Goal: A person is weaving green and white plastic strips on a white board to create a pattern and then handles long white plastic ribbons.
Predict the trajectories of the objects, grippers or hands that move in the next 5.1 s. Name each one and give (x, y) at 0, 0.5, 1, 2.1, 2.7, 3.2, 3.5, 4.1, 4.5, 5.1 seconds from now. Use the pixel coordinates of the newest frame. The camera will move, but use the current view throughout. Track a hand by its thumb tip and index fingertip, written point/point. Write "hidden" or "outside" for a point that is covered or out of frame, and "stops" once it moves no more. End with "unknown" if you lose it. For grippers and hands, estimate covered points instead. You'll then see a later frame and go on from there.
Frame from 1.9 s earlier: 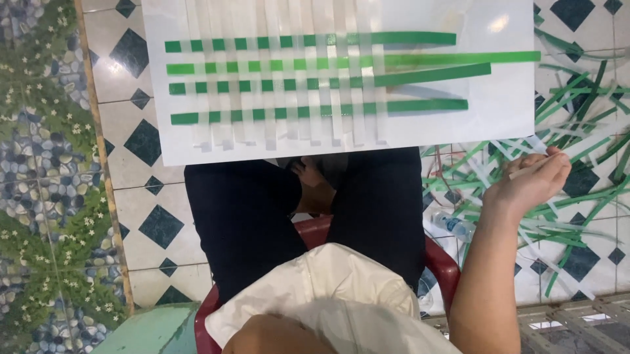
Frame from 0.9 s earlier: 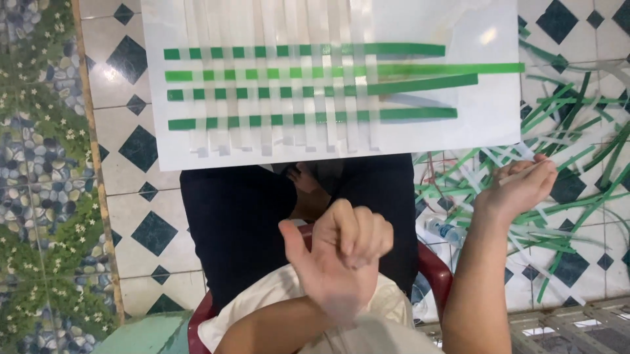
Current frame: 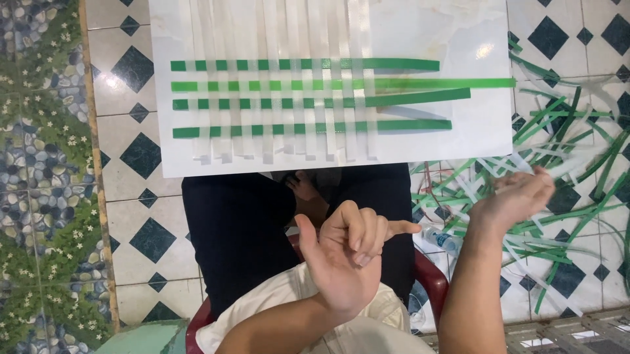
long translucent white plastic strip: (583, 163) (564, 158) (509, 37) (462, 39) (559, 157) (574, 154) (572, 149) (586, 111) (554, 89) (446, 22)
left hand: (299, 216)/(353, 250) (439, 258)/(421, 256) (431, 243)/(399, 252) (436, 250)/(403, 252) (334, 214)/(389, 225) (342, 200)/(361, 225) (361, 219)/(372, 226) (404, 208)/(409, 208) (408, 213)/(407, 198) (407, 217)/(403, 204)
right hand: (553, 180)/(542, 167) (456, 186)/(462, 183) (398, 200)/(388, 202) (402, 211)/(401, 215) (448, 195)/(444, 210) (463, 184)/(450, 163) (461, 188)/(446, 164) (429, 207)/(413, 193) (411, 191)/(402, 192) (401, 211)/(397, 199)

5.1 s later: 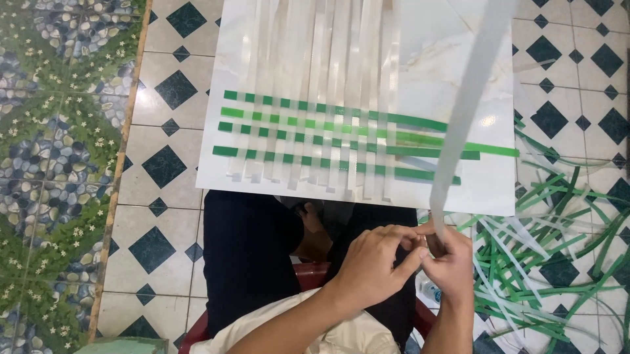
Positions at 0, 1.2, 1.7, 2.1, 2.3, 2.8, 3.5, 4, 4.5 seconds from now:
long translucent white plastic strip: (471, 93) (566, 175) (561, 169) (552, 167) (569, 211) (571, 251) (567, 238) (558, 216) (547, 189)
left hand: (424, 251)/(420, 240) (432, 262)/(447, 240) (430, 262)/(445, 237) (430, 263)/(444, 235) (429, 254)/(434, 252) (347, 236)/(372, 256) (399, 243)/(404, 241) (418, 244)/(426, 239) (427, 260)/(432, 236)
right hand: (417, 246)/(413, 236) (440, 234)/(437, 237) (438, 231)/(434, 234) (443, 228)/(440, 234) (465, 236)/(461, 239) (512, 226)/(546, 211) (509, 225)/(507, 207) (456, 231)/(453, 223) (432, 230)/(422, 232)

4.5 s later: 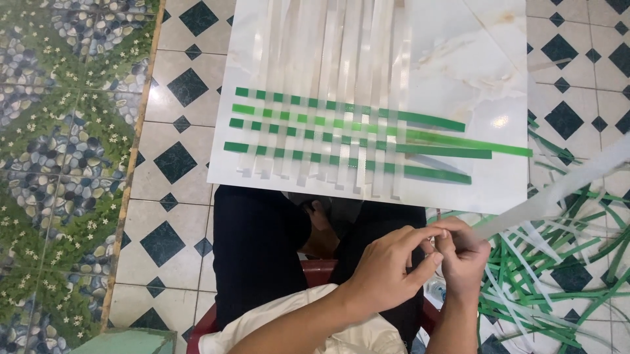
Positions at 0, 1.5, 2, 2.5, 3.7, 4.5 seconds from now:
long translucent white plastic strip: (561, 189) (591, 251) (584, 206) (597, 169) hidden (557, 224)
left hand: (436, 258)/(442, 235) (412, 239)/(424, 233) (425, 241)/(426, 240) (445, 263)/(446, 256) (422, 247)/(433, 244) (397, 250)/(402, 247)
right hand: (442, 229)/(432, 231) (522, 231)/(491, 253) (458, 234)/(452, 228) (452, 257)/(445, 256) (523, 237)/(519, 257) (514, 217)/(490, 236)

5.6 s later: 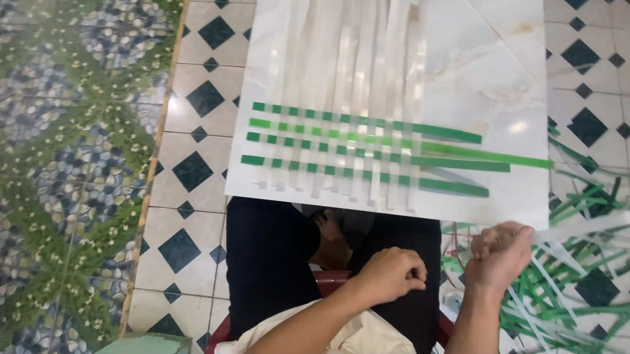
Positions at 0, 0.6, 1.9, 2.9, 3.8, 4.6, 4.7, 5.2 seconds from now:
long translucent white plastic strip: (586, 226) (466, 147) (428, 122) (451, 143) (563, 166) (570, 194) (557, 206) (542, 201)
left hand: (431, 289)/(423, 284) (436, 276)/(424, 270) (427, 265)/(420, 271) (419, 244)/(425, 257) (440, 260)/(440, 262) (442, 265)/(443, 265) (444, 266)/(445, 266) (440, 261)/(437, 263)
right hand: (522, 227)/(500, 231) (454, 216)/(438, 216) (431, 174)/(435, 160) (452, 205)/(464, 185) (468, 246)/(471, 240) (481, 242)/(478, 238) (482, 248)/(481, 244) (502, 236)/(501, 230)

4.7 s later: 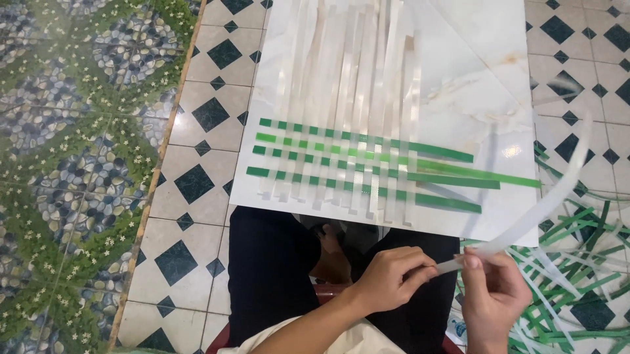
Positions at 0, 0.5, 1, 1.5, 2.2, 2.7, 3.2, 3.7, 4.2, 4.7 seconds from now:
long translucent white plastic strip: (537, 214) (524, 210) (543, 215) (541, 211) (539, 101) (474, 72) (455, 72) (455, 74) stops
left hand: (435, 270)/(436, 271) (432, 266)/(429, 269) (436, 270)/(433, 273) (437, 271)/(433, 274) (421, 176)/(421, 163) (430, 174)/(424, 158) (429, 181)/(423, 164) (427, 185)/(423, 164) (428, 187)/(414, 159) (428, 187)/(413, 162)
right hand: (471, 254)/(470, 251) (489, 243)/(488, 238) (498, 247)/(496, 247) (497, 245)/(494, 247) (512, 116)/(518, 117) (458, 100)/(466, 91) (448, 106)/(458, 94) (448, 113)/(459, 101) (450, 112)/(461, 103) (453, 107)/(460, 98)

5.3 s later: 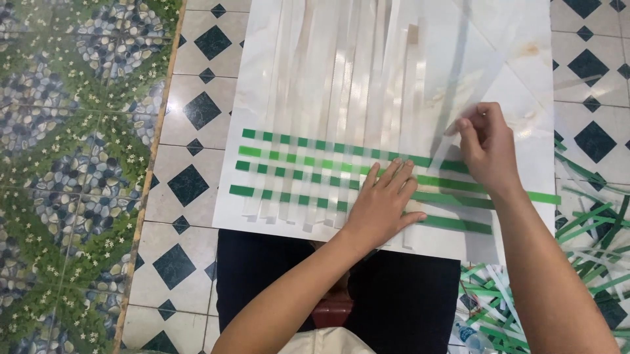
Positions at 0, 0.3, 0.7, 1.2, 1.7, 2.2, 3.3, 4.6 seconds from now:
long translucent white plastic strip: (487, 79) (500, 81) (447, 87) (447, 90) (452, 88) (470, 93) (495, 102) (442, 129)
left hand: (426, 215)/(413, 181) (425, 217)/(413, 179) (424, 218)/(426, 186) (425, 216)/(419, 203) (425, 216)/(418, 204) (424, 216)/(418, 204) (428, 229)/(425, 193) (429, 232)/(427, 191)
right hand: (463, 119)/(467, 121) (457, 126)/(460, 130) (444, 136)/(456, 117) (445, 136)/(456, 115) (451, 138)/(461, 120) (463, 146)/(474, 130) (463, 153)/(471, 159) (416, 250)/(435, 153)

